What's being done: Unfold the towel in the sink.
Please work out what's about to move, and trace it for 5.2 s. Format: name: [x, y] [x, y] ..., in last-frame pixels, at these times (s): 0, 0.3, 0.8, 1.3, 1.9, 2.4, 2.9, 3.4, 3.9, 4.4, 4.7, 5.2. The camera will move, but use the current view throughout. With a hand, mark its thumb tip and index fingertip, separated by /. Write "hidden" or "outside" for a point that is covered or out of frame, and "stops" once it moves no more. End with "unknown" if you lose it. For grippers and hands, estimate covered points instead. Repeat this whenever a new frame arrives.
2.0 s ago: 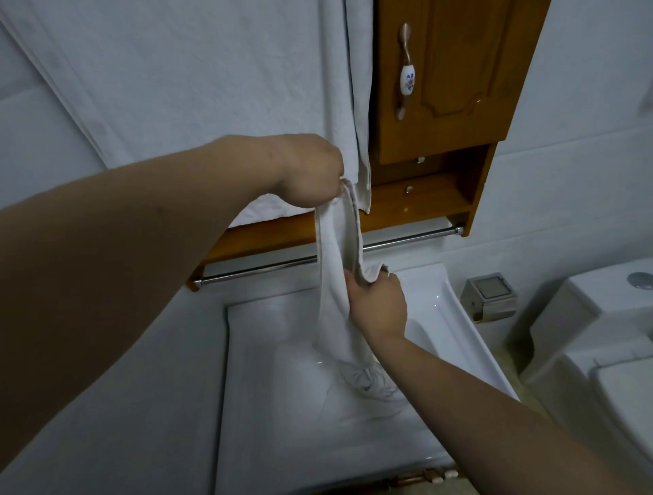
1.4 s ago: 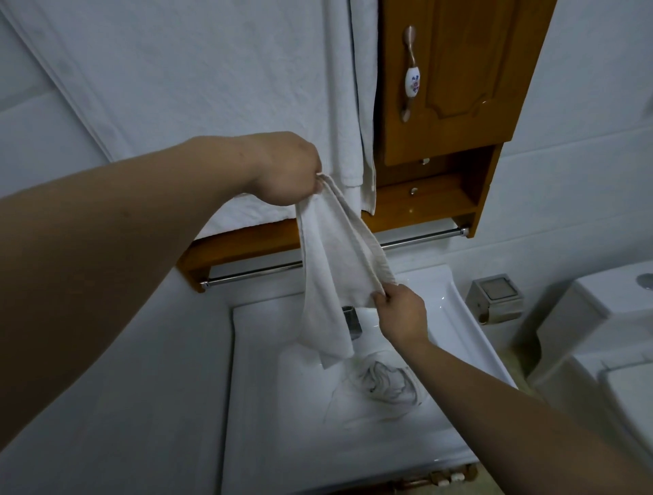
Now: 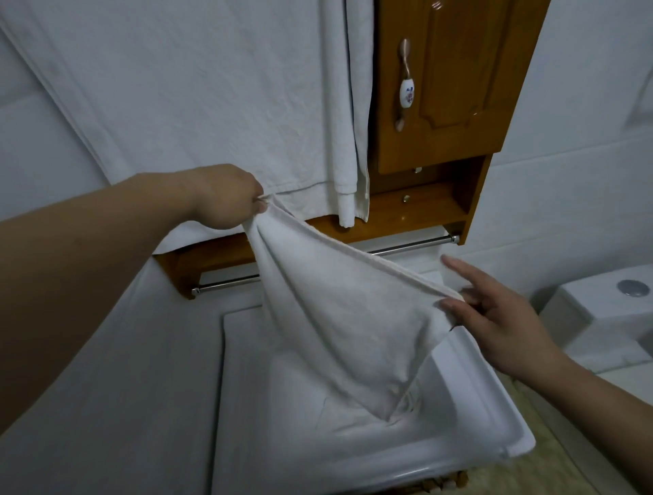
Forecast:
small white towel: [349, 311] [346, 304] [387, 263] [400, 287] [390, 299] [391, 296] [389, 297] [393, 302] [391, 307] [391, 306] [392, 307] [407, 322]
left hand: [268, 199]/[244, 211] [277, 215]/[256, 223] [287, 234]/[270, 252] [303, 224]/[287, 250] [393, 217]/[390, 232] [380, 226]/[380, 229] [384, 230]/[394, 231] [388, 231]/[397, 239] [382, 215]/[396, 229] [390, 220]/[403, 233] [394, 227]/[404, 244] [401, 256]/[403, 271]
right hand: [442, 298]/[440, 263] [449, 276]/[447, 289] [471, 189]/[465, 202] [480, 186]/[475, 195] [397, 203]/[393, 198] [399, 229]/[384, 221] [390, 213]/[389, 210] [396, 224]/[381, 203] [402, 219]/[394, 209] [402, 217]/[393, 210] [403, 225]/[398, 221] [404, 241]/[385, 228]

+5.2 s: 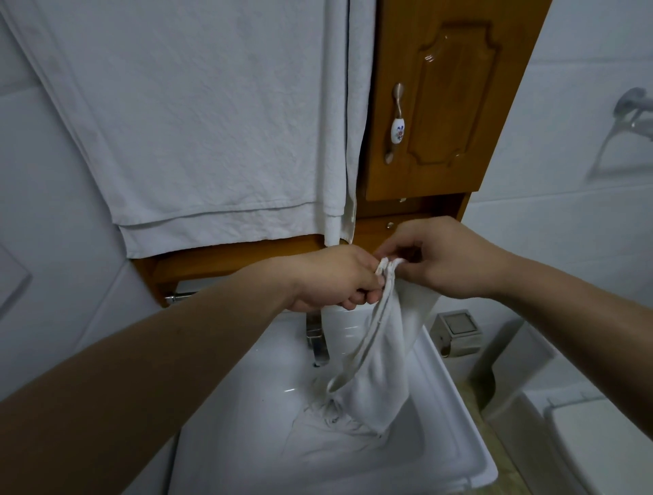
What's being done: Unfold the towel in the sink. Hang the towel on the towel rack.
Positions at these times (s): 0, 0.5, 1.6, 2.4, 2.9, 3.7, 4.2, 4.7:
small white towel: [383, 347] [359, 333] [356, 296] [350, 301] [380, 261] [400, 277] [412, 335] [396, 299]
left hand: [382, 282]/[382, 297] [396, 287]/[380, 290] [363, 242]/[363, 241] [355, 238]/[346, 249] [360, 208]/[344, 225] [386, 224]/[378, 239] [396, 301]/[393, 309] [380, 272]/[376, 279]
right hand: [386, 268]/[368, 254] [380, 270]/[381, 263] [403, 281]/[401, 275] [413, 263]/[419, 268] [423, 181]/[436, 184] [462, 213]/[455, 223] [451, 292]/[443, 297] [426, 270]/[420, 268]

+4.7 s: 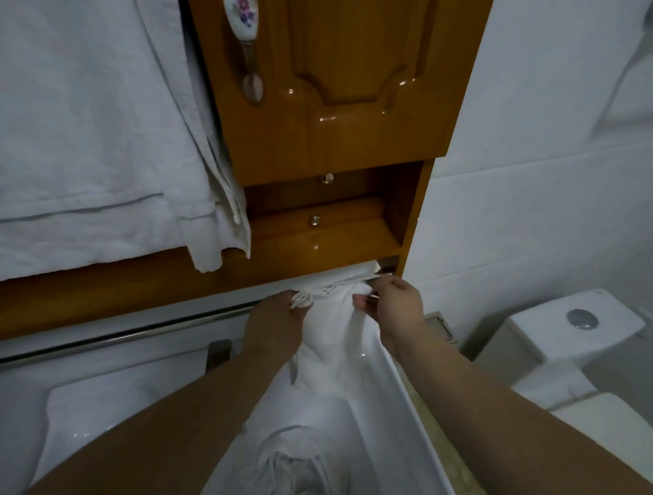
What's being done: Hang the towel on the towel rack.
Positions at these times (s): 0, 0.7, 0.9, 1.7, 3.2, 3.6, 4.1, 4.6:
small white towel: [332, 337] [327, 346] [319, 347] [339, 327] [332, 343] [334, 348] [342, 329] [312, 320]
left hand: [305, 296]/[302, 304] [294, 274]/[283, 286] [288, 277]/[282, 290] [276, 315]/[254, 303] [275, 309]/[248, 309] stops
right hand: [375, 286]/[367, 282] [312, 305]/[317, 276] [308, 319]/[315, 281] [295, 312]/[326, 297] [286, 290]/[315, 292] [293, 292]/[318, 291] [305, 269]/[307, 262] [289, 282]/[323, 299]

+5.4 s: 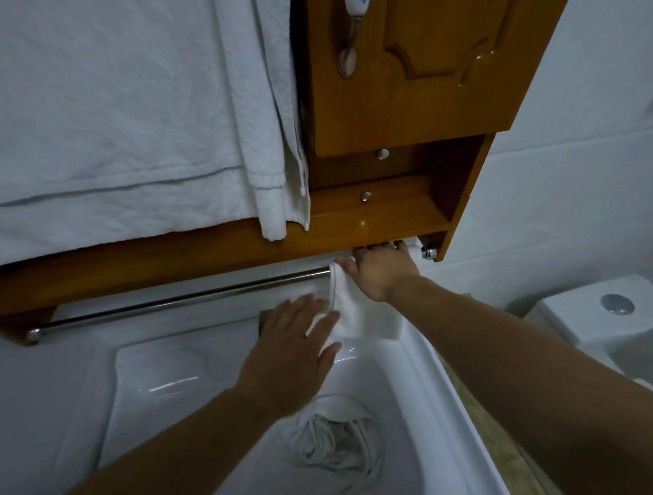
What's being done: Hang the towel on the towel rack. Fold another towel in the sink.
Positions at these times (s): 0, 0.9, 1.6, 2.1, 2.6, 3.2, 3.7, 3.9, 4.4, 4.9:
small white towel: [365, 306] [377, 280] stops
small white towel: [324, 441] [324, 441] [322, 444] [305, 416] [313, 428] [272, 409] [239, 441] [225, 453] [285, 448] [279, 473]
left hand: [337, 344]/[334, 314] [295, 441]/[282, 420] [299, 436]/[289, 423] [285, 447]/[262, 378] [264, 409]/[246, 397] [215, 388]/[176, 438] [147, 419]/[163, 359] [61, 393]/[20, 456] [104, 447]/[46, 456] [265, 451]/[236, 411]
right hand: [339, 257]/[360, 266] [338, 409]/[335, 387] [329, 401]/[326, 400] [275, 401]/[265, 399] [250, 371]/[225, 387] [278, 305]/[286, 314] [330, 361]/[326, 363] [357, 373]/[352, 373] [382, 366]/[380, 387] [229, 410]/[225, 410]

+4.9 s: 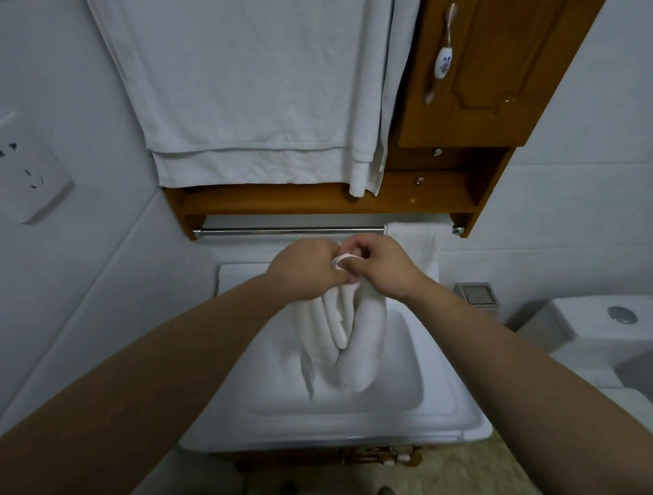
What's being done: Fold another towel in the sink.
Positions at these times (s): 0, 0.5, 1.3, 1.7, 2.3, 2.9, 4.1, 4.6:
small white towel: [342, 327] [340, 300] [323, 307] [338, 319] [324, 319] [373, 291] [346, 322] [344, 305]
left hand: [357, 277]/[340, 265] [327, 241]/[316, 252] [277, 242]/[263, 251] [322, 217]/[318, 220] [361, 214]/[348, 222] [372, 236]/[365, 216] [355, 235]/[366, 228] [360, 236]/[372, 234]
right hand: [341, 260]/[340, 258] [381, 260]/[378, 261] [405, 271]/[404, 291] [363, 257]/[344, 244] [363, 268]/[354, 259] [380, 234]/[377, 229] [377, 248]/[368, 225] [364, 253]/[371, 235]

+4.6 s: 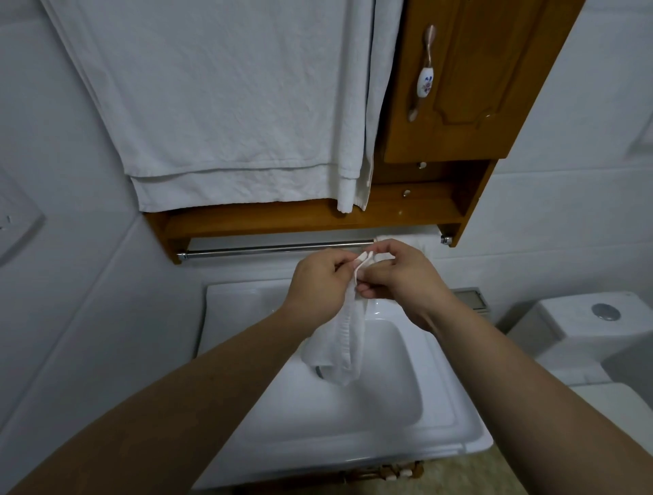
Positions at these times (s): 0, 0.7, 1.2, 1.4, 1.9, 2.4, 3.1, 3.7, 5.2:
small white towel: [340, 332] [349, 343] [362, 334] [371, 324] [365, 347] [382, 340] [395, 323] [389, 337] [383, 305]
left hand: [352, 258]/[364, 254] [358, 254]/[374, 256] [362, 255]/[379, 257] [357, 263]/[359, 253] [381, 278]/[380, 273] [369, 294]/[370, 294] [374, 314]/[379, 307] [339, 305]/[339, 300] [365, 273]/[365, 290]
right hand: [358, 276]/[363, 255] [354, 265]/[369, 256] [352, 264]/[370, 254] [359, 259]/[375, 252] [369, 269]/[375, 259] [389, 266]/[393, 257] [405, 248]/[402, 238] [420, 262]/[426, 258] [377, 227]/[388, 228]

